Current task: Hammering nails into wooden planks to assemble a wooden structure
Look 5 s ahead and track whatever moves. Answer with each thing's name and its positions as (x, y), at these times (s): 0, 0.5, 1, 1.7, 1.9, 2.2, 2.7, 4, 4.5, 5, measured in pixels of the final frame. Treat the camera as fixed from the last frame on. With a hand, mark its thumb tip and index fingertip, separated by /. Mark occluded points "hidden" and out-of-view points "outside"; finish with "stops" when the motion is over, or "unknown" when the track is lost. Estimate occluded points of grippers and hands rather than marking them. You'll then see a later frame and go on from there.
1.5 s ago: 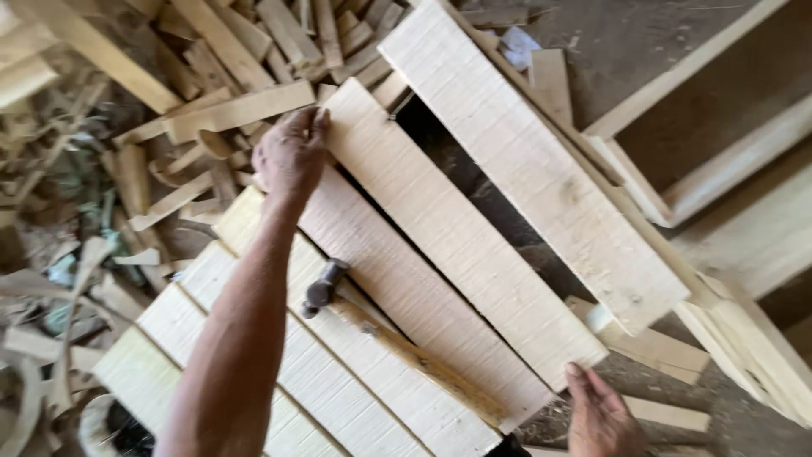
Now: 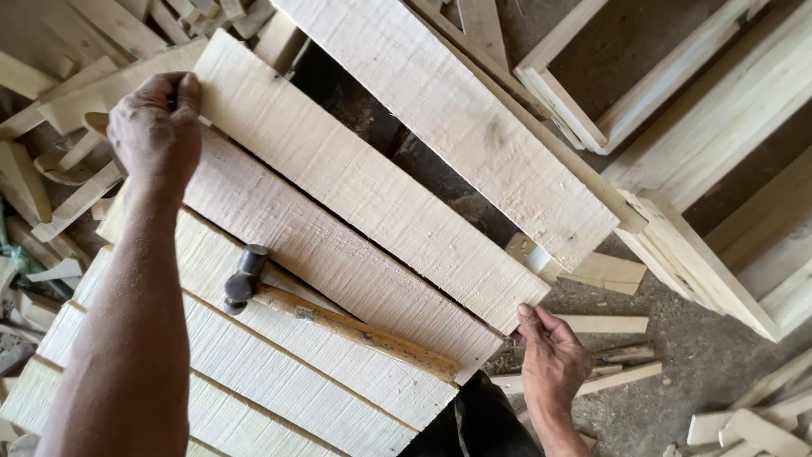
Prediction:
ball-peen hammer with wooden handle: (324, 317) (324, 317) (315, 304) (590, 328) (649, 333) (636, 335) (559, 335) (597, 354) (600, 344) (586, 379)
pale wooden plank: (370, 184) (386, 190) (363, 216) stops
small steel nail: hidden hidden hidden (458, 446) (487, 370) (489, 312) (488, 316) hidden hidden hidden
left hand: (186, 76)/(188, 76) (109, 198)/(135, 198) outside outside/(459, 434) (487, 377)/(484, 367) (483, 319)/(485, 306) (480, 320)/(483, 314) (497, 333)/(454, 290) (502, 359)/(459, 314) (506, 364)/(462, 320)
right hand: (524, 319)/(532, 308) (516, 321)/(523, 324) (394, 408)/(400, 362) unknown

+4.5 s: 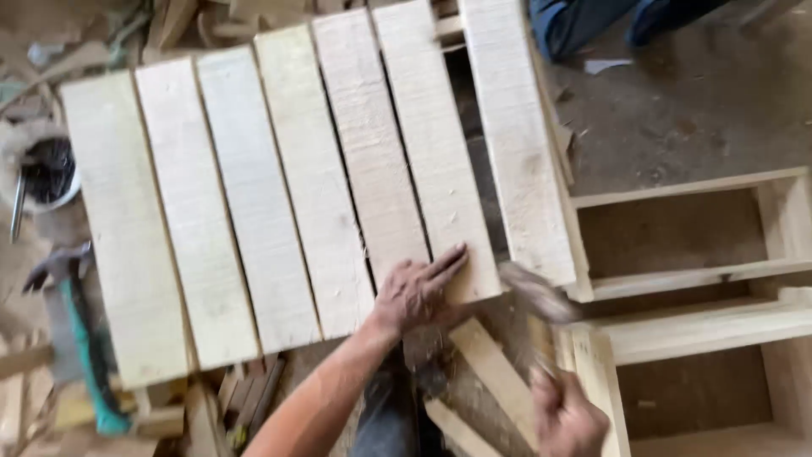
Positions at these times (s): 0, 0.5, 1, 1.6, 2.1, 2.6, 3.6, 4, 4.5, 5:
ball-peen hammer with wooden handle: (542, 333) (517, 347) (523, 312) (477, 239) (479, 217) (480, 195) (475, 72) (471, 74) (481, 20) (434, 13)
small steel nail: hidden hidden hidden (407, 148) (399, 19) (410, 20) stops
left hand: (465, 304)/(462, 244) (468, 304)/(463, 247) (463, 299)/(459, 254) (381, 132)/(386, 143) (400, 17)/(399, 13) (404, 17)/(408, 14) outside (392, 5)/(393, 10) (391, 12)/(390, 14) (390, 20)/(390, 25)
right hand: (533, 378)/(536, 382) (533, 380)/(539, 408) (518, 357)/(522, 355) (474, 285)/(480, 288) unknown

